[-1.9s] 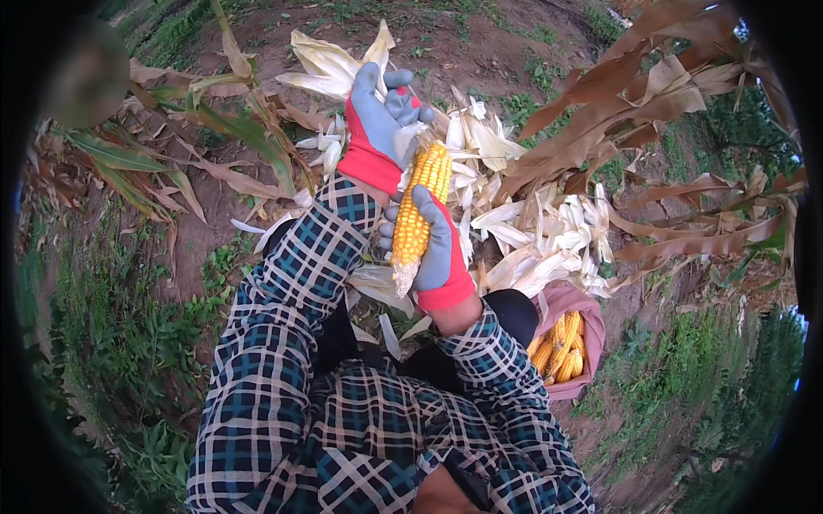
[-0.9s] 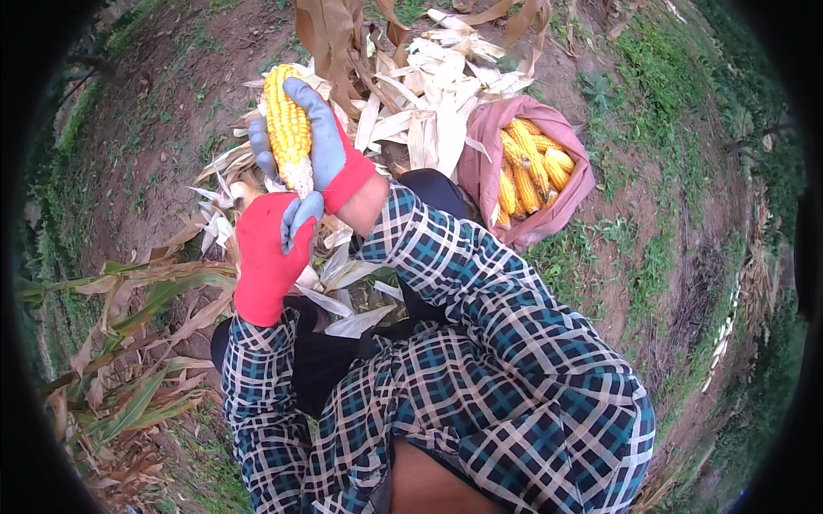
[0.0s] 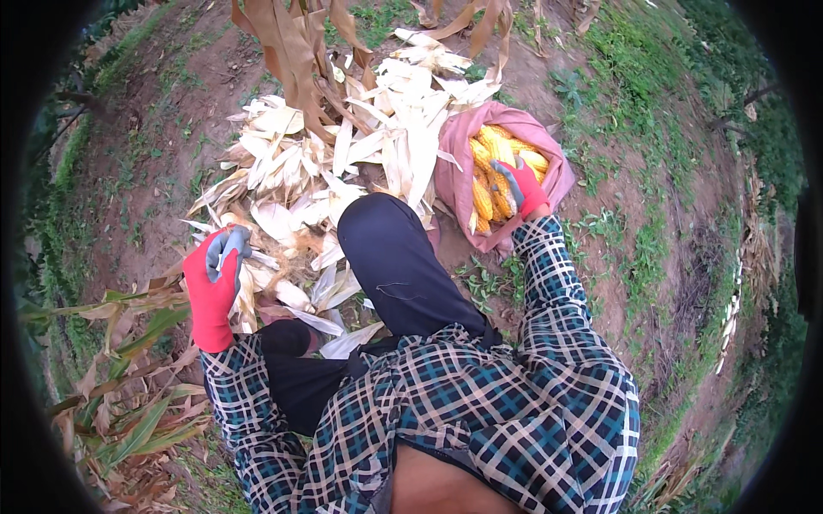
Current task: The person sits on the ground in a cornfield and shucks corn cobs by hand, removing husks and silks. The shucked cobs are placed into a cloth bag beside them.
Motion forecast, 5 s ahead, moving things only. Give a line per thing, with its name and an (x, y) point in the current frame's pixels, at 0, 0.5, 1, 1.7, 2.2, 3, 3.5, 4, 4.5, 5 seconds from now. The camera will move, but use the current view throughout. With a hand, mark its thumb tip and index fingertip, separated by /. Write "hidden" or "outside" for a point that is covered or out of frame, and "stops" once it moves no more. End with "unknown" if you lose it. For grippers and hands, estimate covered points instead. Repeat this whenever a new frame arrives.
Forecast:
shucked yellow corn cob: (496, 154) (477, 138) (462, 125) (459, 144) stops
left hand: (236, 244)/(237, 230) (265, 251)/(252, 229) (266, 256)/(253, 226) (274, 247)/(264, 224) (280, 242)/(271, 225) (298, 228)/(287, 218) (361, 320)/(352, 316) (333, 234)/(326, 238) (340, 240)/(318, 256) (323, 239)/(329, 242)
right hand: (498, 166)/(501, 158) (467, 141)/(478, 122) (466, 136)/(480, 127) (430, 145)/(436, 151) (439, 154)/(449, 149) (291, 122)/(296, 106) (333, 67)/(336, 60) (312, 97)/(320, 69) (299, 184)/(297, 139) (281, 199)/(274, 159)

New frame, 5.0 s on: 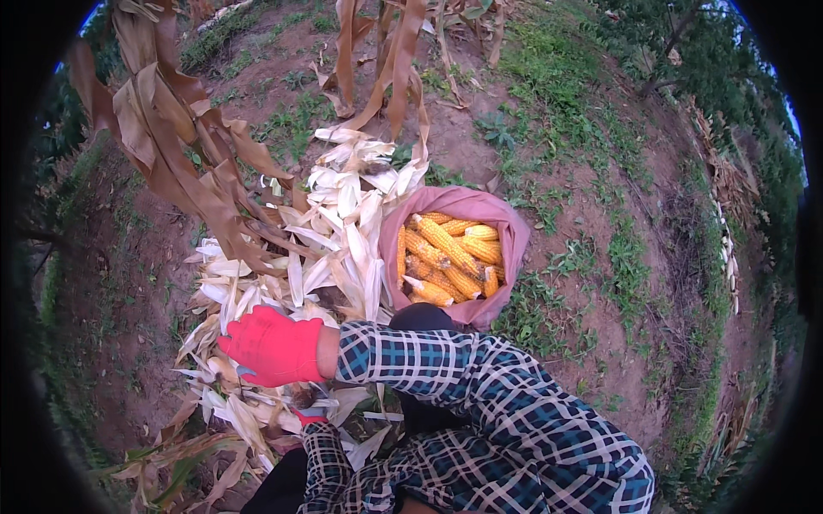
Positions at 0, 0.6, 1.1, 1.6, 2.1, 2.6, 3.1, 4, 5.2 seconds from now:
corn cob in pale husk: hidden (195, 376) (238, 402) (204, 384) (187, 360) (179, 354) (137, 378) (165, 366) (295, 467)
left hand: (307, 372)/(314, 370) (205, 420)/(204, 398) (209, 428)/(211, 407) (199, 401)/(207, 381) (223, 404)/(199, 382) (227, 404)/(200, 378) (185, 406)/(157, 403) (203, 402)/(186, 383) (178, 373)/(185, 359)
right hand: (250, 375)/(231, 341) (211, 334)/(191, 277) (255, 387)/(204, 377) (187, 374)/(182, 366) (173, 348)/(176, 353) (191, 331)/(180, 330) (246, 415)/(232, 391) (174, 347)/(181, 343) (194, 317)/(198, 321)

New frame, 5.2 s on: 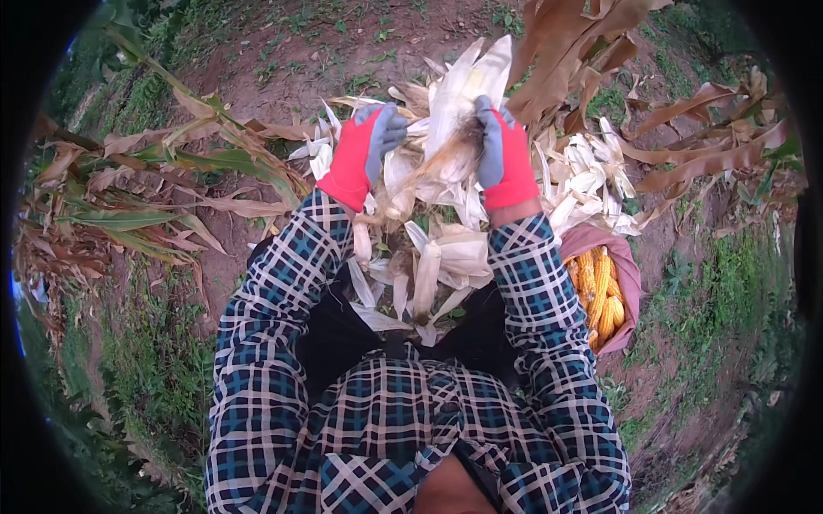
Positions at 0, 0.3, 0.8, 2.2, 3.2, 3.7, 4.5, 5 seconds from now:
corn cob in pale husk: (427, 276) (427, 276) hidden (470, 143) (391, 104) (392, 100) (442, 145) (477, 119)
broad bundle of corn husks: (457, 109) (525, 147) (521, 194) stops
long pale husk leaf: hidden hidden hidden hidden hidden hidden (398, 97) (397, 32)
left hand: (383, 107)/(394, 108) (360, 115)/(378, 114) (367, 130)/(383, 128) (428, 115)/(469, 150) (397, 83)/(386, 74) (376, 109)/(381, 105) (392, 121)/(399, 123) (387, 103)/(387, 80)
right hand: (482, 105)/(470, 109) (498, 163)/(535, 142) (414, 281)/(436, 272) (448, 162)/(502, 114) (388, 168)/(435, 121) (399, 164)/(446, 106) (485, 108)/(472, 99) (538, 109)/(515, 103)

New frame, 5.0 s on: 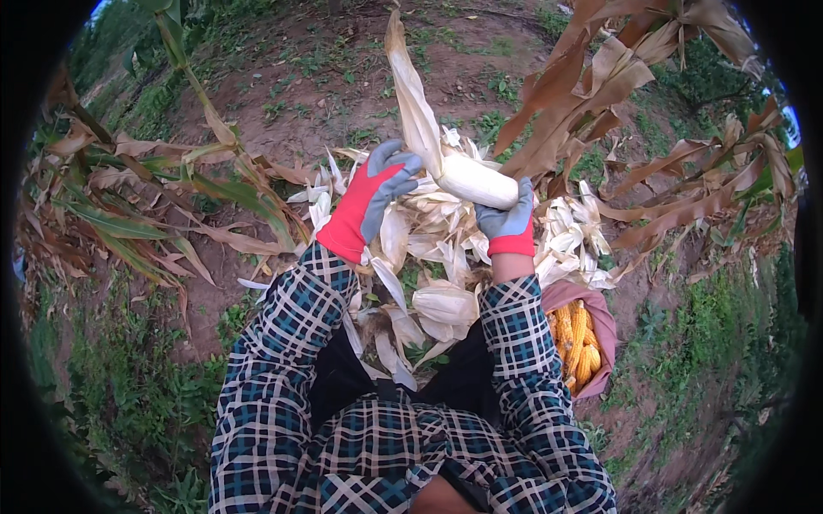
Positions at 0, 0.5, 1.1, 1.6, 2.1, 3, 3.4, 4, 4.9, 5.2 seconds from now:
corn cob in pale husk: (476, 184) (443, 179) (407, 189) (416, 216) (433, 260) (425, 255) (445, 247) (335, 150) (484, 213) (463, 194)
long pale husk leaf: (414, 96) (524, 79) (431, 49) (503, 104) (513, 198) (460, 178) (562, 179) (436, 220) hidden hidden
left hand: (408, 163)/(406, 142) (462, 210)/(440, 153) (407, 158)/(421, 152) (440, 211)/(432, 185) (457, 244)/(456, 226) (463, 248)/(451, 219) (456, 210)/(479, 219) (323, 125)/(329, 116) (450, 216)/(466, 211) (455, 212)/(447, 211)
right hand: (528, 177)/(509, 170) (463, 191)/(435, 196) (404, 246)/(403, 220) (506, 171)/(502, 149) (467, 184)/(455, 174) (480, 178)/(473, 164) (553, 172)/(559, 172) (475, 194)/(478, 184) (546, 167)/(506, 156) (499, 175)/(468, 162)

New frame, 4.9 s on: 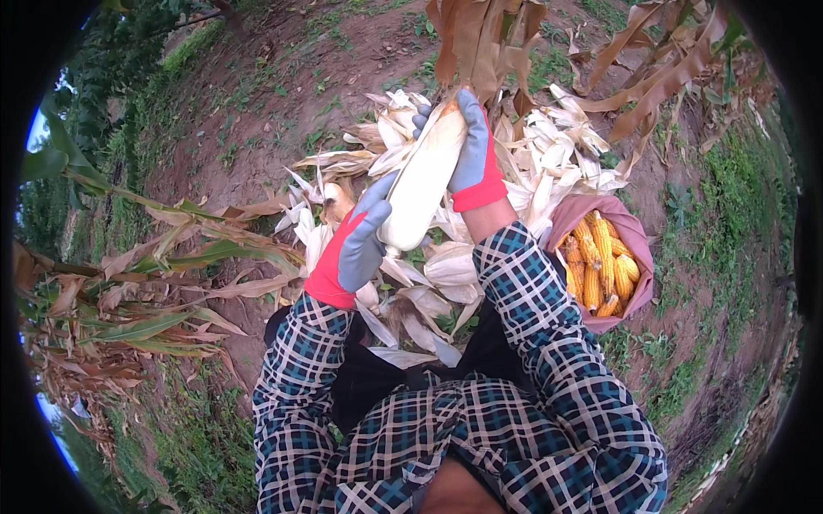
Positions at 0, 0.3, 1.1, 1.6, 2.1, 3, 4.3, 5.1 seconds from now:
corn cob in pale husk: (426, 173) (398, 163) (398, 177) (415, 180) (428, 163) (459, 163) (386, 181) (395, 183)
thin pale husk leaf: hidden hidden (354, 162) (333, 168) (286, 178) (437, 273) hidden hidden
left hand: (377, 198)/(408, 179) (393, 186)/(394, 185) (361, 190)/(363, 189) (340, 180)/(346, 175) (288, 181)/(331, 184) (409, 279)/(400, 280) (405, 241)/(372, 193) (400, 242)/(355, 192)
right hand: (474, 94)/(432, 102) (422, 127)/(393, 127) (388, 153)/(383, 141) (460, 134)/(396, 140) (478, 127)/(428, 126) (464, 132)/(449, 132) (396, 192)/(396, 182) (408, 186)/(416, 199)

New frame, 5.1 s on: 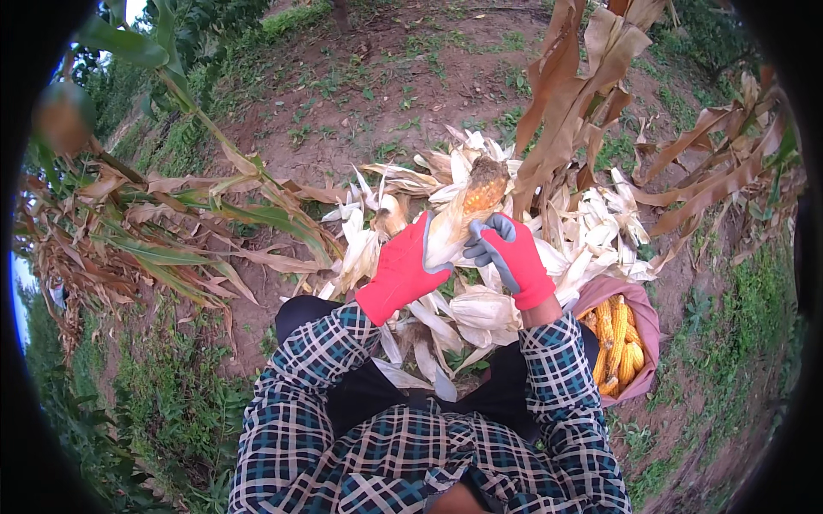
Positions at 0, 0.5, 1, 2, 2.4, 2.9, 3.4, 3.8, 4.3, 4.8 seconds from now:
corn cob in pale husk: (463, 216) (470, 218) (472, 219) (459, 219) (451, 227) (447, 220) (444, 211) (452, 201) (470, 220) (479, 230)
left hand: (449, 270)/(423, 212) (447, 269)/(428, 207) (440, 267)/(426, 208) (446, 274)/(428, 212) (449, 278)/(442, 231) (450, 253)/(447, 225) (459, 253)/(447, 213) (455, 260)/(429, 207) (462, 280)/(449, 219) (462, 286)/(449, 220)
right hand: (476, 223)/(478, 236) (486, 237)/(479, 242) (484, 241)/(476, 240) (476, 238)/(475, 245) (473, 234)/(474, 241) (461, 217)/(471, 214) (473, 219)/(463, 206) (462, 221)/(460, 220) (482, 222)/(478, 224) (494, 241)/(490, 240)

